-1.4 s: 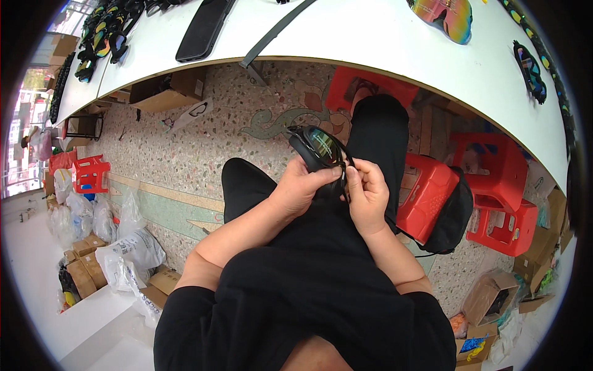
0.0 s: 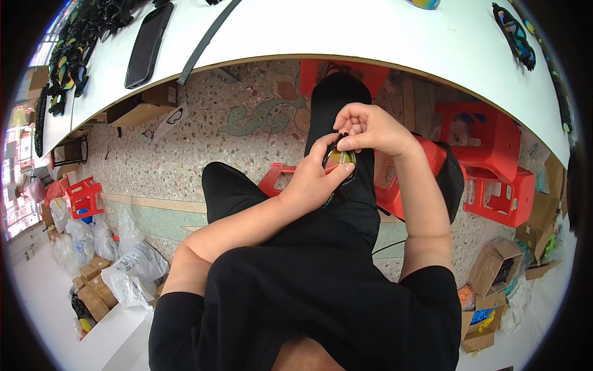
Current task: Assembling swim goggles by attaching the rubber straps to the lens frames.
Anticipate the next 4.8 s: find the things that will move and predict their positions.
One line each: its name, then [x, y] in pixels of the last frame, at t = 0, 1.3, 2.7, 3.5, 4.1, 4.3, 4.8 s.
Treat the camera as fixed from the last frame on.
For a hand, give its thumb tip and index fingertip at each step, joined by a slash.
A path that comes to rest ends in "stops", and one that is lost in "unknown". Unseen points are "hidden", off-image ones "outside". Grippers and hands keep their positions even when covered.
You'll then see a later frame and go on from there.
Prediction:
black goggles with mirrored lens and rim: [339, 164] [338, 177] [341, 179] [338, 177] [335, 159] [330, 168] [339, 184]
left hand: [351, 168]/[335, 137] [328, 172]/[322, 157] [333, 172]/[329, 171] [326, 185]/[315, 180] [300, 154]/[288, 142] [305, 160]/[301, 150] [324, 167]/[327, 154]
right hand: [342, 144]/[341, 129] [346, 176]/[347, 155] [353, 161]/[357, 164] [340, 194]/[354, 172] [351, 182]/[360, 145] [326, 197]/[358, 161] [356, 171]/[353, 160]

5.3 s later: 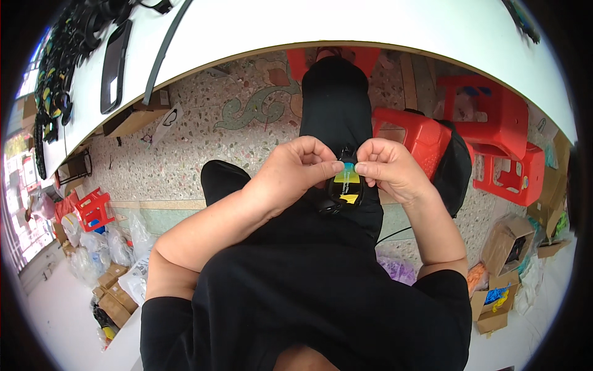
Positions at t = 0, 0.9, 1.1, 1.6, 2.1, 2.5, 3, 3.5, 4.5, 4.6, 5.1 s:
black goggles with mirrored lens and rim: [346, 184] [342, 185] [341, 179] [335, 177] [314, 187] [297, 197] [303, 193] [308, 202] [311, 209] [311, 207] [314, 203]
left hand: [338, 166]/[336, 162] [340, 169]/[334, 165] [338, 163]/[330, 159] [324, 179]/[316, 176] [303, 203]/[293, 184] [295, 206]/[295, 174] [299, 197]/[290, 173] [300, 217]/[291, 189] [304, 222]/[300, 196] [304, 217]/[299, 194] [309, 208]/[304, 191]
right hand: [359, 163]/[359, 159] [350, 174]/[354, 166] [338, 187]/[353, 162] [327, 191]/[345, 155] [315, 192]/[304, 156] [312, 196]/[315, 174] [318, 208]/[318, 197] [322, 212]/[325, 188] [313, 222]/[316, 192] stops

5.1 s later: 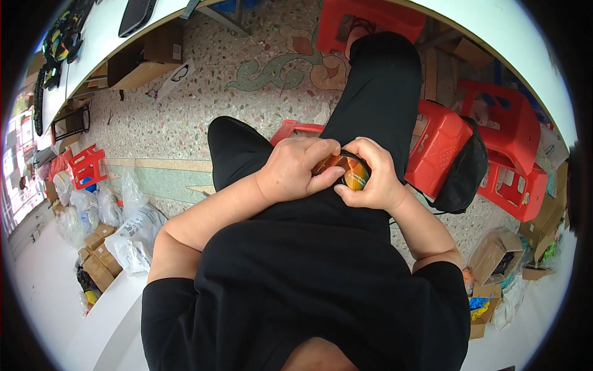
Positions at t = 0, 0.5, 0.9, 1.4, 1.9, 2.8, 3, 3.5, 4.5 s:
black goggles with mirrored lens and rim: [343, 168] [348, 164] [347, 164] [328, 177] [332, 175] [347, 152] [400, 139] hidden hidden
left hand: [338, 172]/[335, 153] [340, 154]/[334, 146] [343, 170]/[338, 144] [313, 202]/[323, 154] [321, 184]/[324, 150] [320, 156]/[316, 133] [309, 147]/[312, 123] [312, 132]/[313, 125] [222, 66]/[218, 58]
right hand: [338, 189]/[346, 157] [338, 180]/[348, 151] [345, 186]/[352, 150] [347, 202]/[348, 158] [337, 185]/[352, 153] [381, 167]/[383, 149] [438, 157]/[444, 142] unknown

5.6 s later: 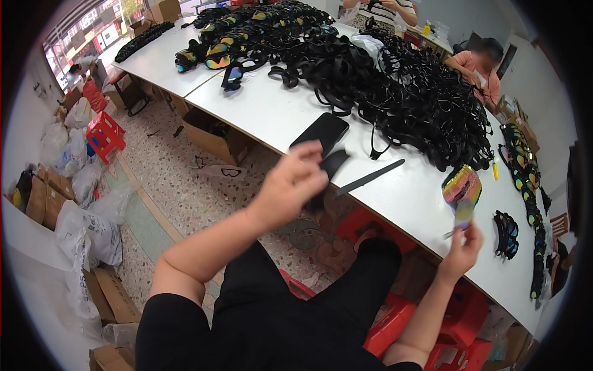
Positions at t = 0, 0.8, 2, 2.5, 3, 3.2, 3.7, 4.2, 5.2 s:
rainbow mirrored lens: [462, 219] [334, 295] [345, 286] [342, 289] [339, 290] [335, 292] [333, 294] [330, 296] [330, 291]
black goggle body frame: [324, 176] [326, 297] [338, 281] [339, 285] [333, 286] [328, 288] stops
left hand: [323, 179]/[319, 183] [341, 276]/[333, 288] [339, 258]/[337, 264] [335, 267]/[340, 265] [327, 287]/[338, 273] [331, 299]/[343, 278] [322, 307]/[343, 280] [316, 312]/[336, 284] [322, 308]/[340, 277]
right hand: [455, 229]/[465, 223] [342, 307]/[340, 289] [343, 297]/[360, 286] [341, 301]/[358, 288] [337, 303]/[354, 290] [333, 304]/[348, 290] [333, 304]/[348, 294] [340, 307]/[356, 295] [326, 316]/[347, 293]

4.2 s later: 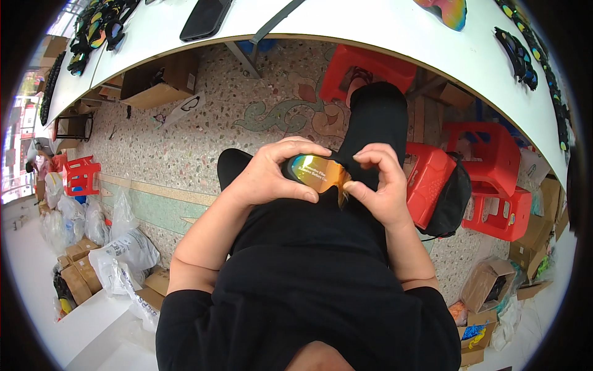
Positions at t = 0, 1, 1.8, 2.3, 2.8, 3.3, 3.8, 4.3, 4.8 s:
rainbow mirrored lens: [325, 174] [322, 168] [326, 178] [325, 169] [317, 167] [333, 172] [330, 169] [320, 164] [317, 159]
left hand: [315, 203]/[324, 155] [319, 195]/[323, 144] [314, 205]/[327, 157] [319, 192]/[326, 149] [312, 191]/[314, 145] [326, 186]/[328, 151] [320, 178]/[320, 148] [307, 169]/[306, 143] [305, 168]/[297, 141]
right hand: [346, 183]/[359, 159] [334, 201]/[345, 161] [348, 181]/[339, 158] [344, 177]/[342, 158] [330, 200]/[336, 161] [347, 200]/[344, 156] [378, 162]/[351, 154] [369, 165]/[343, 153] [376, 176]/[351, 152]

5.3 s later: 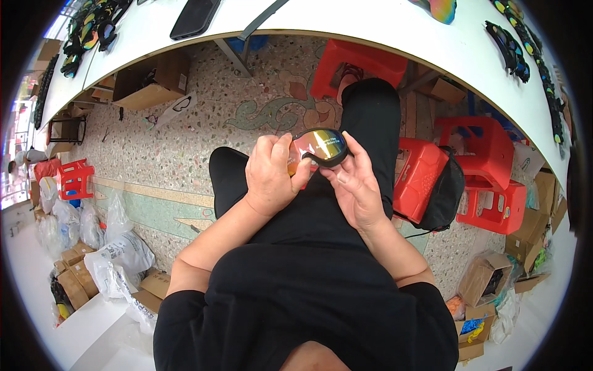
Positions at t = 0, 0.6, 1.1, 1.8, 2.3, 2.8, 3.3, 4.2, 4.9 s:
rainbow mirrored lens: [314, 147] [313, 142] [320, 143] [333, 156] [333, 156] [323, 155] [331, 178] [349, 142] [293, 137]
black goggle body frame: [316, 151] [315, 146] [321, 147] [335, 160] [335, 160] [326, 160] [332, 181] [334, 135] [288, 138]
left hand: [308, 163]/[290, 136] [312, 155]/[290, 132] [318, 156]/[297, 134] [334, 176]/[313, 148] [335, 177]/[312, 147] [316, 164]/[306, 147] [334, 195]/[317, 168] [267, 119]/[275, 119] [303, 145]/[305, 137]
right hand: [343, 171]/[343, 134] [339, 188]/[341, 144] [352, 168]/[346, 152] [336, 169]/[341, 158] [330, 165]/[333, 153] [349, 187]/[368, 182] [335, 183]/[339, 163] [346, 156]/[356, 138] [302, 172]/[311, 140]

